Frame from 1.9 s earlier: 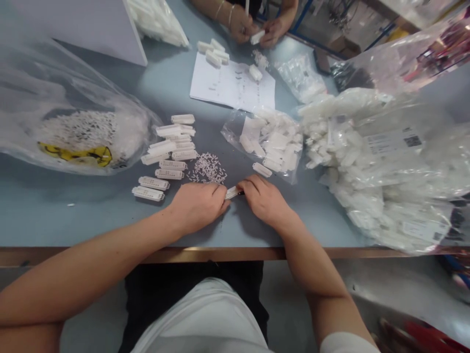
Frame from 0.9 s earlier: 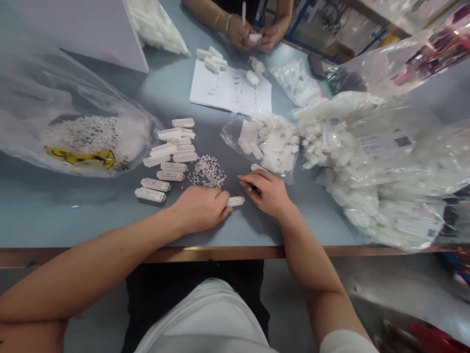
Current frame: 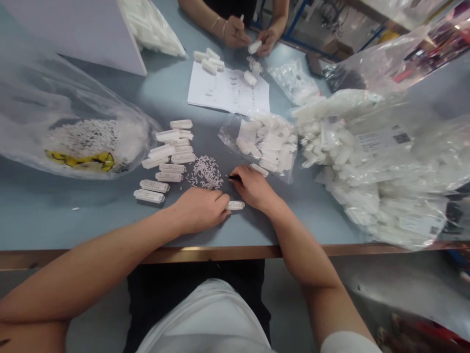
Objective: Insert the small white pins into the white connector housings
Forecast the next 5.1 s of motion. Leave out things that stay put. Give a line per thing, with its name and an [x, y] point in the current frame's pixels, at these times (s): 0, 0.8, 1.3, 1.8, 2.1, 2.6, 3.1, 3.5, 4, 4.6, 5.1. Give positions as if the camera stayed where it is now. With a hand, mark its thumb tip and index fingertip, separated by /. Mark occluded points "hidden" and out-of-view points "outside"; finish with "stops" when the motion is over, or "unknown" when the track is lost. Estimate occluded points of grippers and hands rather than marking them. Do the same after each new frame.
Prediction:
white connector housing: [234, 205] [231, 197] [230, 195] [230, 196] [230, 196] [230, 196] [230, 196] [230, 196] [229, 196] [229, 194] [227, 191]
thin black insertion tool: [235, 177] [255, 179] [255, 186] [250, 190] [249, 191] [244, 199] [242, 202] [240, 203] [245, 203] [238, 179] [243, 187]
left hand: [227, 211]/[219, 207] [226, 203]/[217, 199] [225, 201]/[216, 198] [225, 202]/[216, 198] [226, 202]/[216, 199] [226, 202]/[216, 199] [227, 202]/[217, 200] [228, 202]/[217, 200] [226, 201]/[215, 199] [225, 200]/[214, 197] [225, 199]/[212, 196]
right hand: [235, 179]/[231, 179] [248, 180]/[244, 181] [249, 188]/[242, 187] [242, 192]/[238, 193] [243, 193]/[236, 195] [247, 194]/[237, 197] [243, 198]/[237, 198] [243, 200]/[235, 198] [245, 198]/[235, 195] [238, 178]/[233, 180] [241, 187]/[235, 188]

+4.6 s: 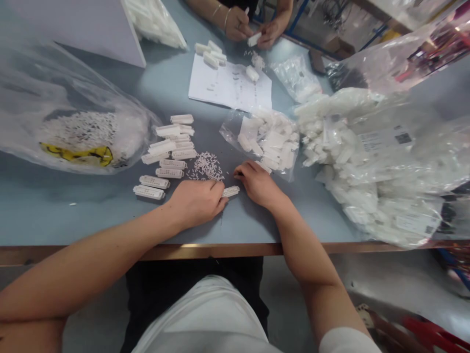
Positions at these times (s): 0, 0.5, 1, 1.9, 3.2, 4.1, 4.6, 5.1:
white connector housing: [230, 191] [228, 188] [229, 189] [228, 189] [229, 190] [229, 191] [236, 207] [235, 207]
thin black insertion tool: [239, 176] [245, 184] [243, 186] [245, 199] [246, 190] [245, 200] [237, 180] [229, 177]
left hand: [226, 197]/[215, 194] [226, 196]/[213, 193] [226, 197]/[213, 193] [227, 196]/[213, 194] [225, 197]/[214, 195] [226, 198]/[215, 196] [229, 212]/[219, 208] [228, 212]/[219, 207]
right hand: [239, 175]/[234, 177] [242, 184]/[236, 185] [241, 185]/[235, 187] [244, 193]/[235, 192] [246, 188]/[236, 190] [244, 193]/[234, 193] [239, 180]/[229, 179] [231, 178]/[226, 179]

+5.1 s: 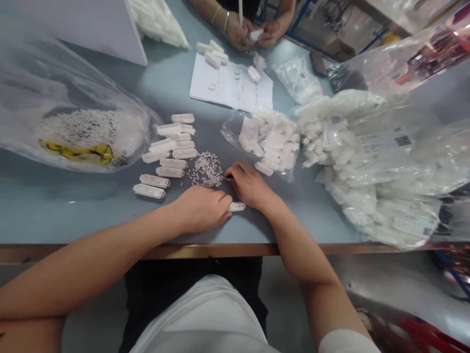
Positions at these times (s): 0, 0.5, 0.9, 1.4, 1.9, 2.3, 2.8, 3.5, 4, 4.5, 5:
white connector housing: [236, 207] [232, 194] [229, 194] [229, 195] [229, 194] [229, 194] [230, 193] [230, 193] [238, 206] [238, 208] [238, 211]
thin black insertion tool: [229, 176] [241, 190] [237, 195] [237, 196] [236, 196] [237, 198] [236, 201] [239, 203] [231, 180] [238, 175] [235, 188]
left hand: [229, 211]/[219, 207] [227, 200]/[218, 194] [229, 199]/[216, 195] [230, 199]/[217, 196] [230, 200]/[216, 197] [229, 198]/[217, 197] [228, 198]/[217, 196] [227, 197]/[216, 196] [230, 211]/[220, 205] [238, 215]/[224, 203] [232, 202]/[222, 200]
right hand: [231, 177]/[226, 179] [244, 189]/[236, 191] [238, 192]/[234, 195] [238, 193]/[234, 195] [239, 193]/[233, 196] [239, 194]/[234, 196] [238, 196]/[231, 195] [238, 196]/[230, 191] [227, 179]/[224, 180] [229, 176]/[229, 175] [246, 178]/[248, 147]

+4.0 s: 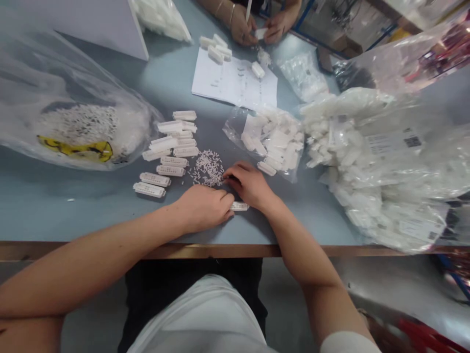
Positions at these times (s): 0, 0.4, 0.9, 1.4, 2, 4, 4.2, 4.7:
left hand: [231, 211]/[221, 205] [240, 216]/[225, 203] [233, 203]/[222, 200] [232, 188]/[221, 191] [219, 154]/[211, 155] [280, 332]/[275, 329] [236, 223]/[226, 225] [217, 165]/[208, 168]
right hand: [228, 178]/[225, 180] [231, 176]/[230, 175] [248, 179]/[251, 147] outside [249, 185]/[230, 183] [244, 169]/[240, 177] [236, 175]/[231, 176] [227, 175]/[227, 180]

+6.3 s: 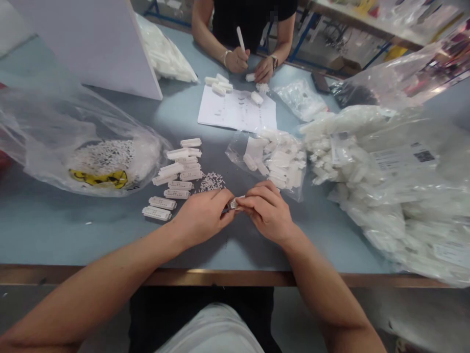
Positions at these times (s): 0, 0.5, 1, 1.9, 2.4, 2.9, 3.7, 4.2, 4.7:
white connector housing: [236, 203] [237, 201] [235, 199] [241, 202] [240, 198] [226, 175] [231, 184] [236, 192] [236, 194]
left hand: [232, 208]/[228, 204] [231, 207]/[227, 206] [233, 206]/[226, 203] [234, 208]/[231, 206] [235, 206]/[229, 201] [224, 185]/[213, 180] [229, 192]/[220, 187] [232, 200]/[225, 192] [233, 202]/[225, 195]
right hand: [240, 204]/[236, 204] [243, 206]/[234, 203] [245, 206]/[232, 199] [236, 203]/[235, 197] [243, 198]/[240, 191] [229, 190]/[228, 191] [260, 184]/[261, 185] [254, 193]/[249, 191] [256, 196]/[248, 191]

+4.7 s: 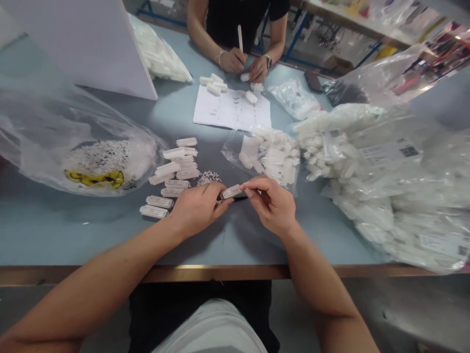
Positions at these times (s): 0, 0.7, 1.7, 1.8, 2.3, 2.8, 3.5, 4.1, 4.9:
white connector housing: [232, 191] [231, 195] [238, 200] [239, 200] [220, 177] [224, 179] [228, 185] [229, 190] [233, 193]
left hand: [229, 199]/[221, 192] [226, 202]/[222, 196] [231, 207]/[229, 203] [230, 207]/[228, 204] [220, 184]/[212, 177] [223, 186]/[216, 176] [228, 192]/[219, 184] [230, 198]/[223, 190] [231, 201]/[227, 194]
right hand: [251, 192]/[242, 188] [235, 197]/[230, 199] [232, 206]/[234, 194] [232, 206]/[232, 193] [232, 191]/[231, 193] [227, 196]/[226, 197] [246, 188]/[241, 187] [242, 189]/[238, 193] [240, 195]/[237, 184]

